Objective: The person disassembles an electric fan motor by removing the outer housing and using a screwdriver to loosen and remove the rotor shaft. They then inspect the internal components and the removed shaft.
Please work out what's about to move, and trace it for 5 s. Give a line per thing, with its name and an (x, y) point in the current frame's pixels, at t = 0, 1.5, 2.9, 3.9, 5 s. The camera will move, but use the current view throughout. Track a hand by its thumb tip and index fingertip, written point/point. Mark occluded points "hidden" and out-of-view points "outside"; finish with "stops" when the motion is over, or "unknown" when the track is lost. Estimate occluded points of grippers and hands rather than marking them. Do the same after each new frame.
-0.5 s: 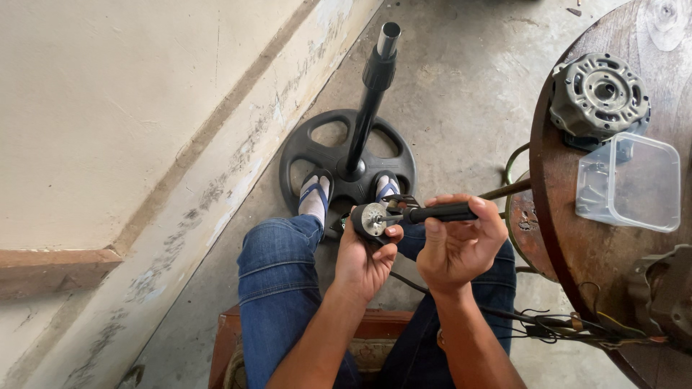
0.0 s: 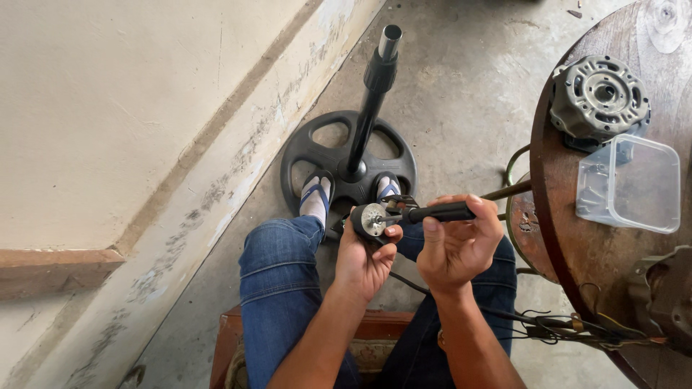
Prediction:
black-handled screwdriver: (430, 214) (428, 206) (402, 208) (405, 211) (407, 212)
small round motor in black housing: (372, 219) (375, 217) (353, 220) (361, 220) (361, 220)
left hand: (353, 204)/(384, 207) (358, 202)/(389, 204) (337, 207)/(364, 204) (345, 207)/(371, 208) (343, 206)/(372, 207)
right hand: (427, 216)/(471, 201) (439, 208)/(475, 194) (411, 210)/(449, 194) (405, 217)/(448, 202) (405, 220)/(451, 199)

